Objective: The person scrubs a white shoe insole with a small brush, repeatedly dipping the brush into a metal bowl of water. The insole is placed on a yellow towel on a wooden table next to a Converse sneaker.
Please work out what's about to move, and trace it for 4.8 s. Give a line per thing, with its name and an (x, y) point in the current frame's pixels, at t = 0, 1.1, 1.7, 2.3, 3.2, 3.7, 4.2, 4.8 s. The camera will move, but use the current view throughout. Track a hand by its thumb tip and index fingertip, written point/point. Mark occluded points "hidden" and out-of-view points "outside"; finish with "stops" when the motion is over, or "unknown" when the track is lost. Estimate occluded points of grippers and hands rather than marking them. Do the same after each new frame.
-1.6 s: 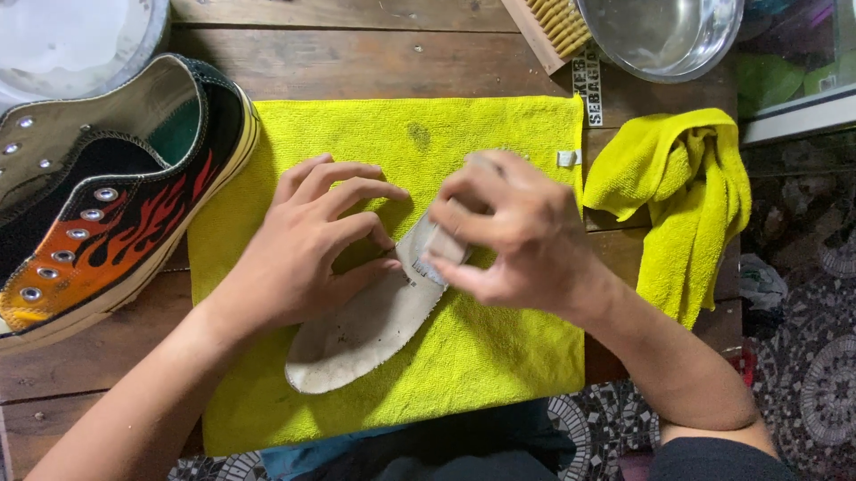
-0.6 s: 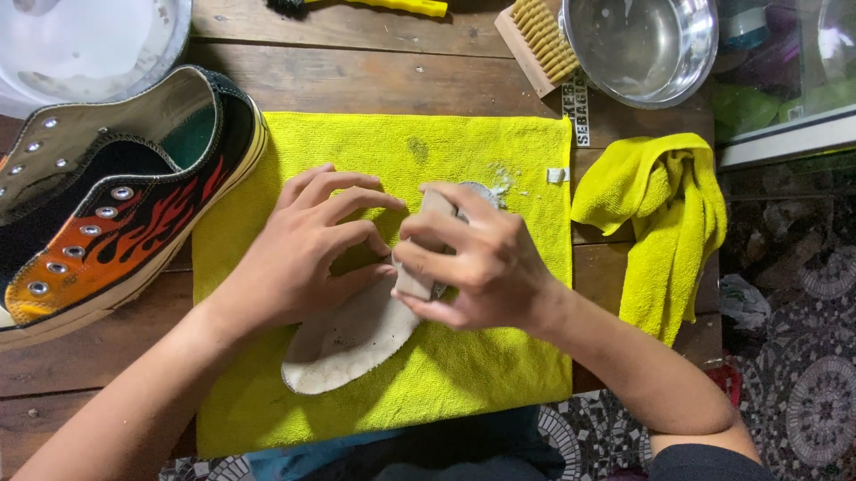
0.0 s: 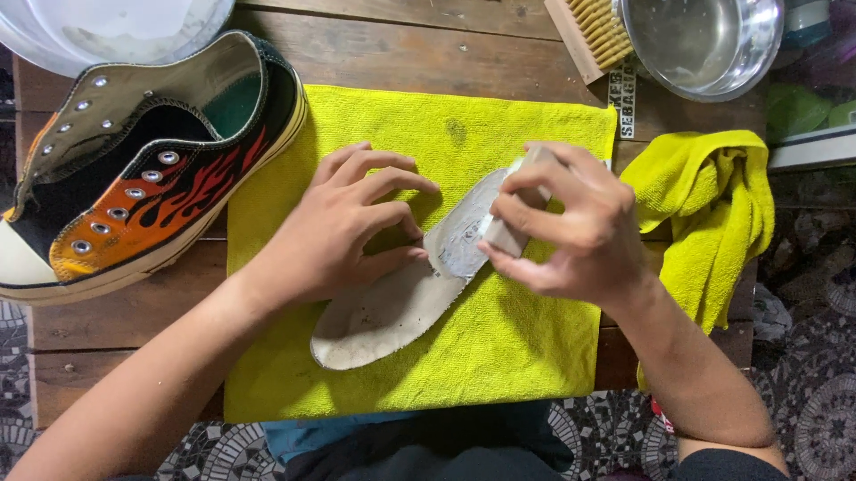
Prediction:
wooden brush with white bristles: (519, 203) (508, 199) (461, 217) (493, 220) (467, 216) (515, 189) (509, 188) (475, 239)
right hand: (475, 240)/(501, 211) (460, 231)/(492, 205) (421, 262)/(434, 234) (443, 270)/(470, 231) (421, 263)/(441, 232) (455, 223)/(488, 190) (468, 245)/(471, 132) (441, 307)/(426, 214)

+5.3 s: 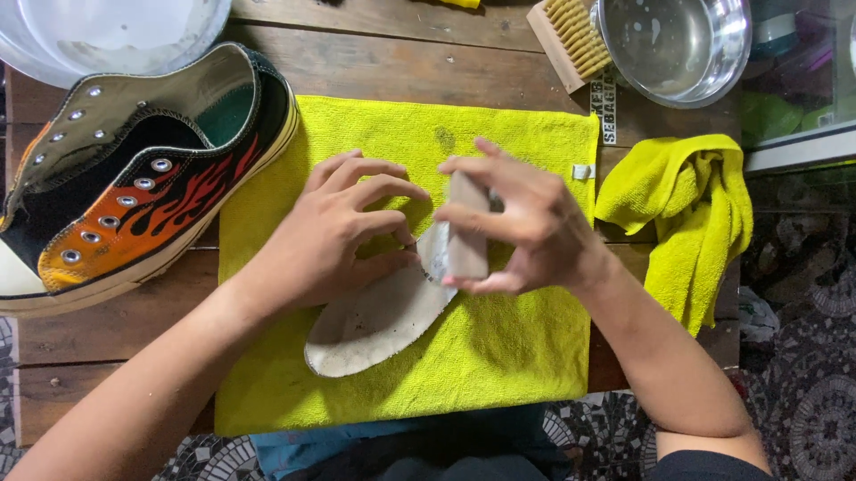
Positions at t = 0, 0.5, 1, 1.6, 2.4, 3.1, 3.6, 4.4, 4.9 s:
wooden brush with white bristles: (467, 226) (511, 192) (506, 234) (526, 196) (512, 185) (516, 202) (510, 239) (521, 242) (475, 289)
left hand: (418, 262)/(406, 245) (420, 262)/(408, 246) (415, 264)/(412, 244) (420, 260)/(411, 246) (420, 261)/(413, 246) (436, 294)/(393, 251) (418, 305)/(423, 250) (417, 291)/(430, 231) (415, 291)/(433, 237)
right hand: (441, 288)/(435, 211) (478, 242)/(493, 182) (482, 287)/(489, 233) (491, 247)/(509, 190) (484, 254)/(478, 140) (469, 260)/(535, 140) (469, 289)/(545, 172) (490, 295)/(511, 206) (442, 340)/(456, 261)

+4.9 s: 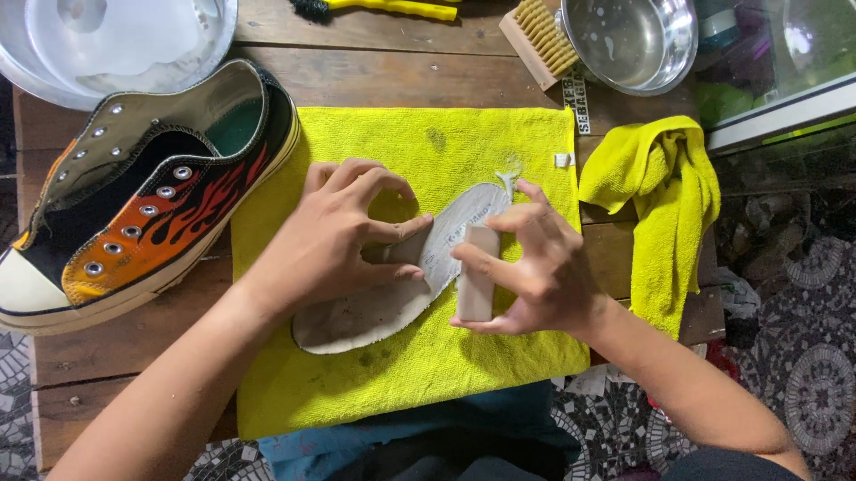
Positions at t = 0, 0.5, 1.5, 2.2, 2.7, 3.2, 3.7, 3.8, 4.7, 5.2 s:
wooden brush with white bristles: (476, 274) (504, 211) (505, 220) (517, 208) (469, 273) (501, 226) (489, 247) (505, 226) (512, 212) (462, 276)
right hand: (450, 325)/(457, 248) (471, 249)/(499, 179) (476, 260)/(502, 190) (486, 242)/(521, 179) (441, 319)/(459, 237) (465, 260)/(499, 185) (461, 287)/(484, 209) (470, 270)/(502, 194) (485, 248)/(511, 178) (431, 326)/(450, 248)

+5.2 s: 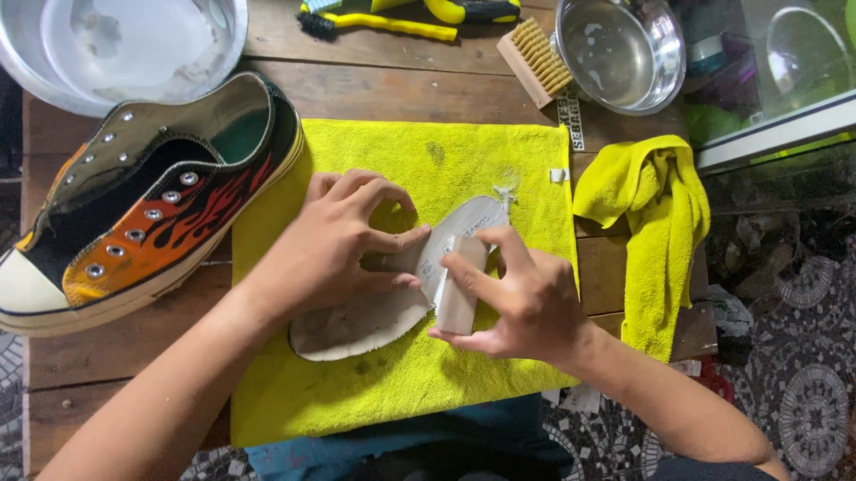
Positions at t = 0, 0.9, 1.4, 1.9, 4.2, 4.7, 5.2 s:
wooden brush with white bristles: (459, 286) (481, 247) (467, 259) (502, 217) (492, 232) stops
right hand: (428, 335)/(447, 258) (454, 290)/(473, 216) (448, 309)/(451, 233) (482, 259)/(494, 184) (472, 274)/(479, 215) (473, 281)/(480, 216) (474, 283)/(477, 217)

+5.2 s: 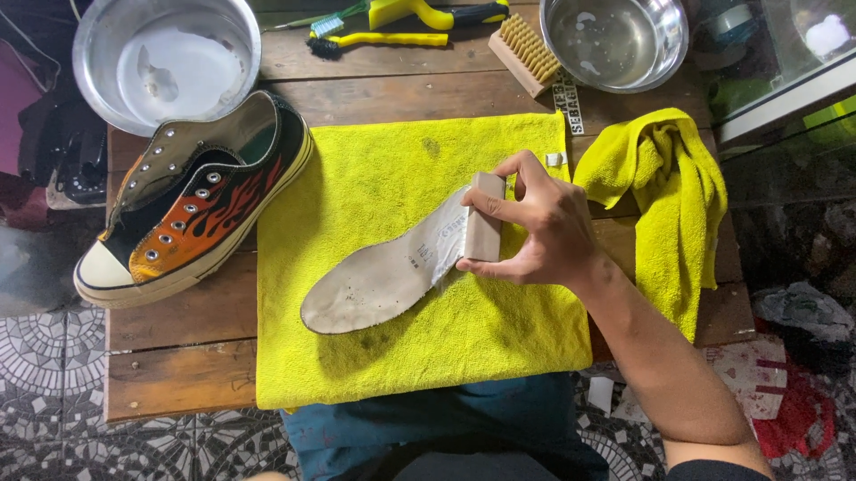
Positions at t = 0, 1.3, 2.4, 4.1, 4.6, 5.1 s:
left hand: outside/(369, 475) (407, 242)/(425, 187) (408, 240)/(424, 189) (409, 233)/(429, 173) stops
right hand: (466, 263)/(465, 200) (461, 257)/(466, 189) (465, 304)/(450, 195) unknown

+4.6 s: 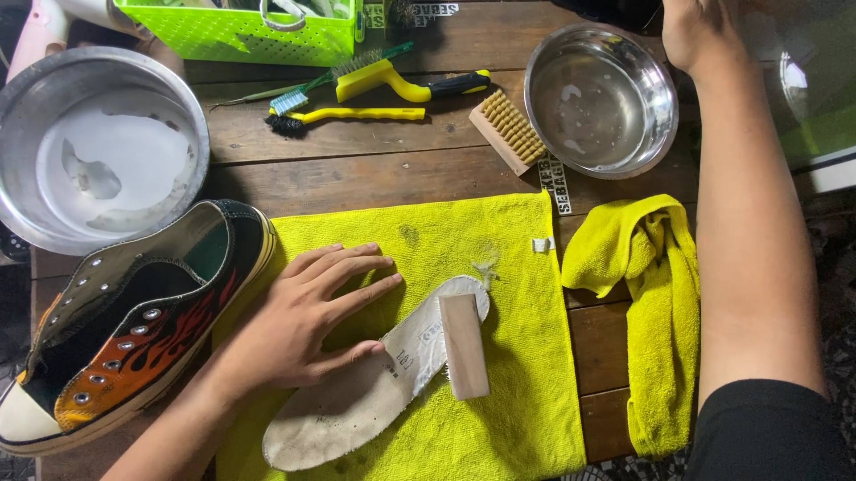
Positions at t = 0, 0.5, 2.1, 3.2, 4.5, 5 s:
wooden brush with white bristles: (464, 346) (464, 346) (464, 346) (449, 360) (325, 420) (460, 314)
white shoe insole: (384, 373) (384, 373) (384, 373) (371, 379) (272, 437) (356, 395)
left hand: (385, 348)/(406, 279) (383, 349)/(406, 279) (384, 351)/(406, 280) (384, 356)/(404, 285) (248, 426)/(235, 352) (357, 374)/(376, 304)

